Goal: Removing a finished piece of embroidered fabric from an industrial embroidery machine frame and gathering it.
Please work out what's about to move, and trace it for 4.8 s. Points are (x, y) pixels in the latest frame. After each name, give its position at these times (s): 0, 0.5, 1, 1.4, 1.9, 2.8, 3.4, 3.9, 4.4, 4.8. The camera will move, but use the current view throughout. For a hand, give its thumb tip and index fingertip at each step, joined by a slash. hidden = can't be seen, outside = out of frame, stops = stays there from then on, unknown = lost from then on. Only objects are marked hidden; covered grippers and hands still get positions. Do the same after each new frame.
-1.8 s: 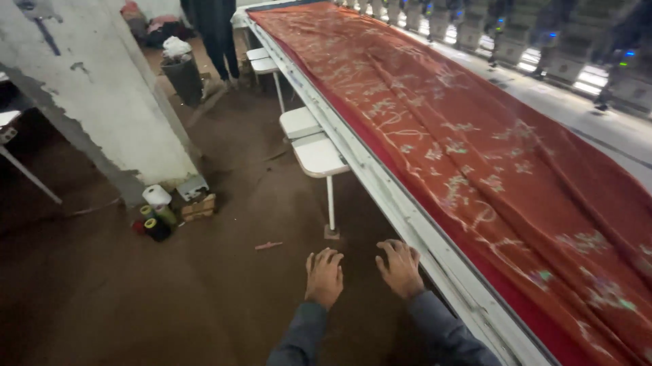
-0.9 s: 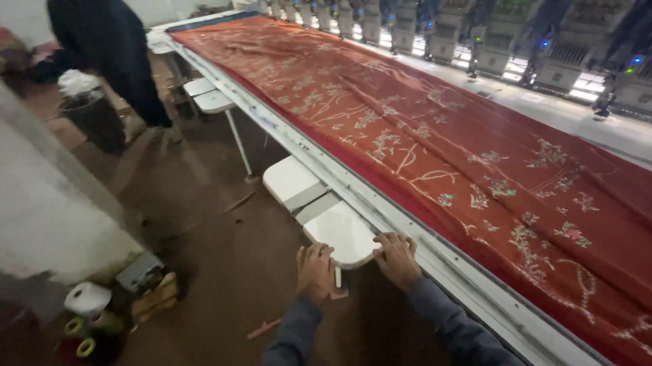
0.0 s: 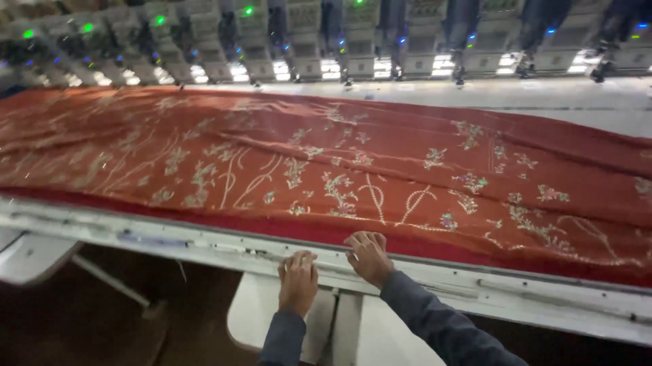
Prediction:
orange embroidered fabric with blue and black end: (336, 168) (336, 168) (336, 168) (336, 168) (336, 168) (313, 173) (306, 181) (335, 180) (386, 154) (405, 149)
left hand: (314, 265)/(317, 257) (328, 237)/(331, 229) (320, 226)/(324, 218) (283, 213)/(289, 209) (250, 205)/(256, 198) (304, 210)/(315, 199) (292, 208)/(303, 199) (335, 187)/(342, 179) (386, 168)/(384, 169) (409, 137)/(410, 134)
right hand: (348, 252)/(344, 244) (362, 232)/(364, 225) (355, 221)/(356, 215) (314, 215)/(321, 211) (338, 219)/(337, 204) (351, 206)/(351, 191) (366, 211)/(357, 202) (401, 220)/(402, 219) (439, 137)/(441, 128) (453, 175)/(455, 169)

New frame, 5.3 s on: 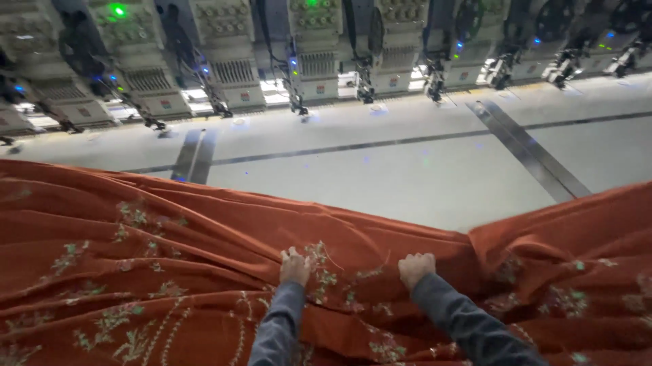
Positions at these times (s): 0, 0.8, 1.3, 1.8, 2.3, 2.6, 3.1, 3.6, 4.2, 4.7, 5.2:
orange embroidered fabric with blue and black end: (326, 285) (285, 309) (255, 310) (255, 310) outside hidden outside stops
left hand: (307, 253)/(292, 242) (312, 244)/(315, 243) (324, 251)/(329, 249) (310, 253)/(316, 239) outside outside unknown
right hand: (401, 274)/(405, 270) (338, 296)/(336, 299) (323, 220)/(316, 219) (321, 241)/(325, 231) outside outside unknown

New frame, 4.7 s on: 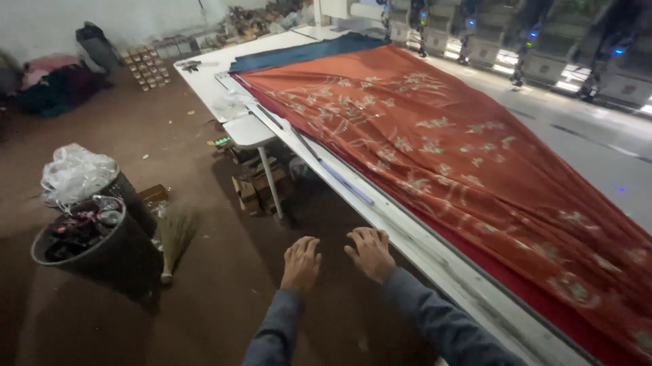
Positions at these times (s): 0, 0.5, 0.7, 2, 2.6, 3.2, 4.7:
orange embroidered fabric with blue and black end: (448, 158) (448, 158) (448, 158) (448, 158) (400, 147) (402, 142) (380, 128)
left hand: (318, 251)/(317, 238) (307, 199)/(308, 188) (306, 177)/(308, 167) (344, 121)/(349, 114) (353, 123)/(361, 115) (357, 124)/(367, 111) (362, 112)/(366, 105)
right hand: (342, 242)/(348, 232) (319, 190)/(326, 186) (315, 172)/(323, 169) (357, 131)/(362, 129) (369, 130)/(370, 122) (352, 133)/(351, 136) (368, 94)/(373, 99)

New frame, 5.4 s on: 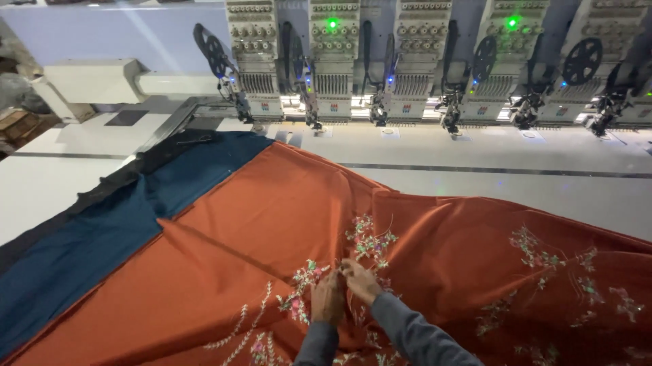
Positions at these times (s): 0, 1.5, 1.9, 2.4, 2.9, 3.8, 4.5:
orange embroidered fabric with blue and black end: (346, 274) (258, 277) stops
left hand: (338, 279)/(341, 275) outside outside outside outside (109, 360)/(125, 349) outside/(128, 352)
right hand: (349, 277)/(339, 263) outside outside outside outside outside/(117, 359) outside

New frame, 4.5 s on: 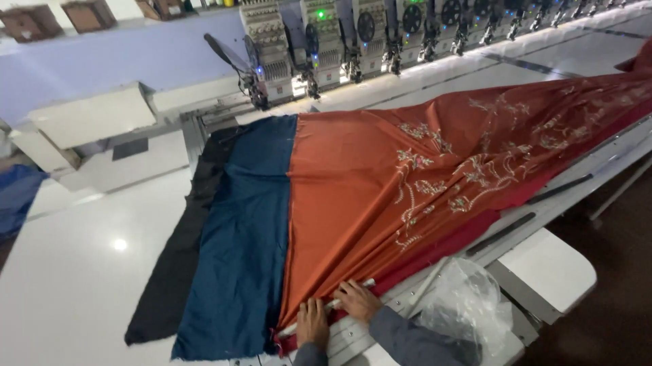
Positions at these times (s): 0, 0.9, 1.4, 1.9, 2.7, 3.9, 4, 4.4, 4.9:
orange embroidered fabric with blue and black end: (387, 188) (387, 188) (380, 196) (378, 195) (342, 192) (298, 210) (280, 215) (275, 216) (291, 215)
white frame clamp strip: (328, 307) (350, 305) (341, 340) outside outside hidden hidden hidden hidden
left hand: (325, 312)/(319, 299) (323, 328)/(308, 306) (310, 329)/(302, 314) (304, 354)/(296, 333) outside outside outside outside (132, 359)/(145, 340)
right hand: (336, 307)/(335, 297) (352, 300)/(351, 295) (368, 317)/(353, 314) (352, 319)/(323, 305) (294, 309)/(295, 301) (140, 339)/(125, 333) (126, 346)/(113, 339) (137, 357)/(131, 345) (166, 335)/(171, 332)

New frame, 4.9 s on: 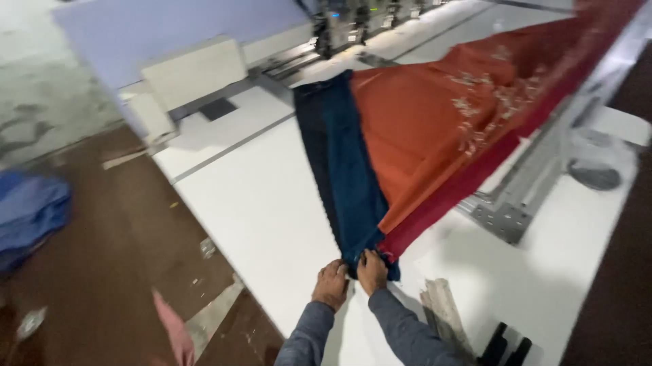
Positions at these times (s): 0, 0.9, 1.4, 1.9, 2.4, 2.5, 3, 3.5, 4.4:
orange embroidered fabric with blue and black end: (428, 137) (395, 126) (372, 118) (364, 123) (344, 124) (345, 124) (347, 120) (356, 124) (355, 122)
left hand: (345, 281)/(348, 264) (345, 233)/(350, 233) (324, 248)/(324, 250) (311, 204)/(318, 201) (299, 230)/(307, 233) (304, 206)/(312, 203) (319, 217)/(326, 219) (323, 190)/(329, 182) (336, 193)/(339, 189)
right hand: (363, 256)/(362, 255) (365, 227)/(365, 230) (344, 225)/(361, 224) (329, 237)/(333, 235) (324, 228)/(337, 223) (321, 230)/(325, 225) (318, 201)/(320, 206) (324, 213)/(332, 203) (315, 207)/(312, 207)

